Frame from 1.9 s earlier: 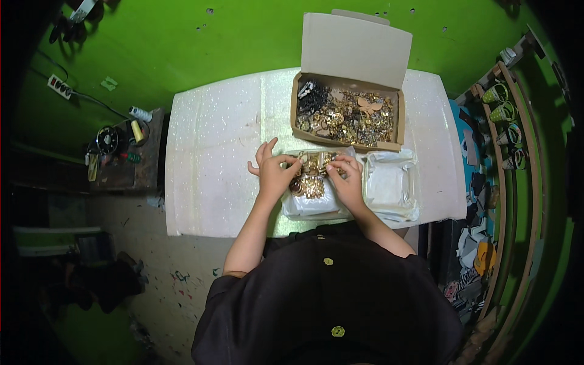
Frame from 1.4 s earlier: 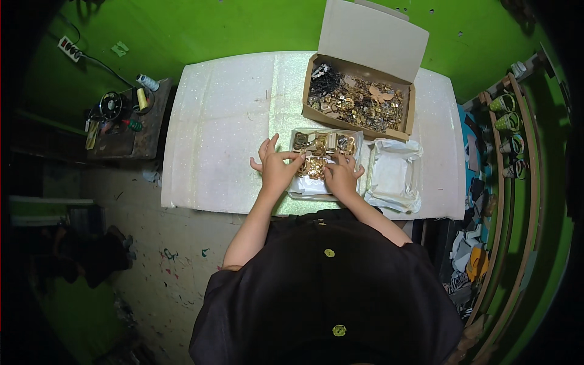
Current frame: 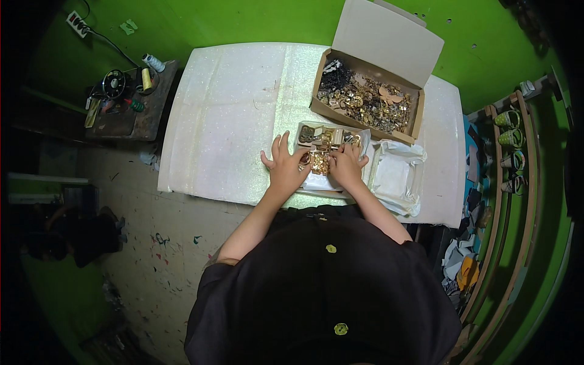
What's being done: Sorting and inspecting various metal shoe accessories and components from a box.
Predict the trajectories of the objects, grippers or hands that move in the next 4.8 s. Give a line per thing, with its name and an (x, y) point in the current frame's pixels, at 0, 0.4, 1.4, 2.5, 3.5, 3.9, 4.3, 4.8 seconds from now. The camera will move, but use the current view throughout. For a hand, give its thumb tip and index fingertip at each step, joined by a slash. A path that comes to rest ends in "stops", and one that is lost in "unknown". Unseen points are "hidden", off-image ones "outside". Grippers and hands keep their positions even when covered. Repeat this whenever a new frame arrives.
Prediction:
left hand: (309, 167)/(307, 154) (314, 173)/(315, 156) (313, 176)/(314, 164) (326, 146)/(330, 124) (327, 124)/(327, 110) (325, 102)/(328, 96) (327, 105)/(327, 102) (331, 109)/(330, 101)
right hand: (330, 162)/(330, 160) (331, 165)/(332, 159) (329, 180)/(335, 167) (351, 146)/(351, 136) (365, 108)/(368, 105) (375, 100)/(380, 96) (371, 100)/(375, 96) (370, 99)/(374, 94)

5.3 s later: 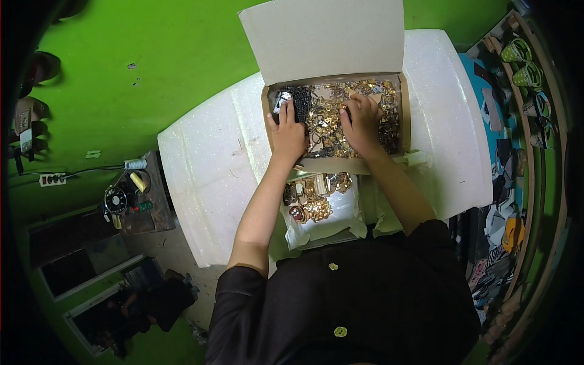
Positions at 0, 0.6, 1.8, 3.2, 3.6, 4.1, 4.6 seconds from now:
small gold bar ornament: hidden (309, 128) (302, 204) (301, 199) (299, 199) hidden hidden
left hand: (306, 140)/(300, 132) (308, 135)/(301, 128) (303, 213)/(298, 209) (303, 212)/(298, 199) (300, 213)/(294, 200) (301, 201)/(290, 181) (289, 166)/(263, 150)
right hand: (343, 112)/(345, 105) (348, 111)/(350, 104) (329, 204)/(331, 202) (328, 209)/(333, 205) (328, 208)/(335, 206) (344, 201)/(347, 196) (359, 141)/(357, 133)

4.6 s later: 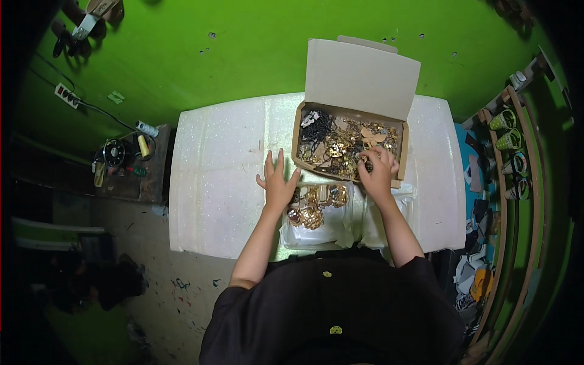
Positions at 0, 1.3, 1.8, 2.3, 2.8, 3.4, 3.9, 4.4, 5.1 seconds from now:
slim gold bar ornament: hidden hidden hidden hidden hidden hidden (294, 151) (286, 204) (288, 207)
left hand: (299, 172)/(281, 151) (302, 173)/(291, 156) (304, 175)/(293, 157) (304, 175)/(292, 157) (306, 147)/(307, 142) (300, 151)/(296, 153) (290, 155)/(286, 153) (279, 212)/(277, 210) unknown
right hand: (363, 164)/(362, 158) (345, 174)/(338, 151) (317, 167)/(308, 157) (333, 155)/(330, 153) (344, 149)/(344, 148) (367, 161)/(369, 157) (362, 165)/(364, 162) (313, 218)/(313, 215) (306, 202)/(306, 200)

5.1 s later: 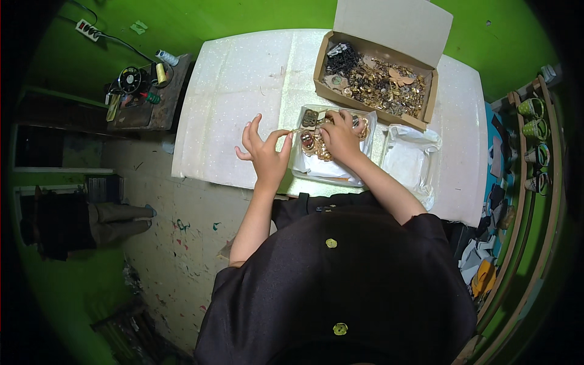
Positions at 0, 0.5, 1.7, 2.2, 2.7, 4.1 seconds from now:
right hand: (323, 133)/(323, 131) (324, 137)/(322, 133) (327, 137)/(323, 133) (325, 139)/(320, 135) (338, 107)/(337, 104) (327, 167)/(327, 140)

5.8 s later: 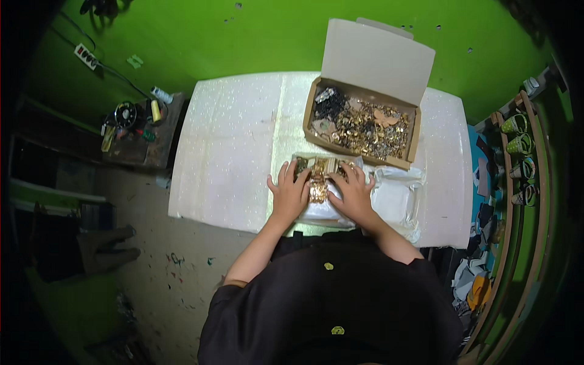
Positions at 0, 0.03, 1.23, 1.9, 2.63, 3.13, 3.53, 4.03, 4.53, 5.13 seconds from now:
left hand: (307, 187)/(308, 173) (307, 184)/(308, 170) (316, 135)/(312, 134) (325, 130)/(321, 129) (324, 130)/(321, 129) (325, 131)/(322, 129) (327, 134)/(323, 132) (323, 139)/(320, 136) (332, 141)/(331, 137) (334, 138)/(331, 134)
right hand: (331, 195)/(332, 176) (332, 194)/(334, 174) (372, 160)/(372, 148) (372, 150)/(373, 135) (358, 150)/(360, 144) (367, 132)/(372, 130) (341, 139)/(341, 132) (349, 144)/(352, 136) (358, 147)/(358, 143) (364, 136)/(368, 132)

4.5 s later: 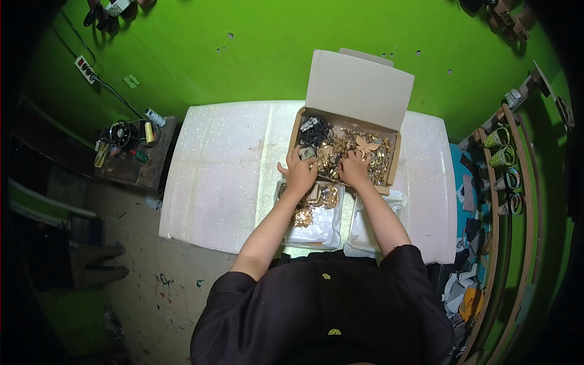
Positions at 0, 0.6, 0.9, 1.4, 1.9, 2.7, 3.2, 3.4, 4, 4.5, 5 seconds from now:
small gold metal clasp: (317, 162) (319, 160) (316, 170) (293, 210) hidden hidden hidden hidden hidden hidden hidden
left hand: (316, 168)/(315, 164) (317, 165)/(315, 161) (314, 176)/(313, 172) (294, 216)/(290, 215) (300, 221)/(295, 214) (300, 219)/(293, 213) (296, 217)/(291, 211) (291, 217)/(292, 209) (295, 221)/(295, 216) (296, 220)/(294, 216) (301, 209)/(300, 199)
right hand: (341, 172)/(342, 168) (346, 162)/(350, 158) (362, 154)/(365, 153) (313, 218)/(315, 213) (316, 220)/(317, 216) (317, 221)/(319, 216) (317, 221)/(318, 216) (309, 219)/(308, 216) (309, 221)/(307, 220) (311, 218)/(307, 213) (365, 185)/(365, 175)

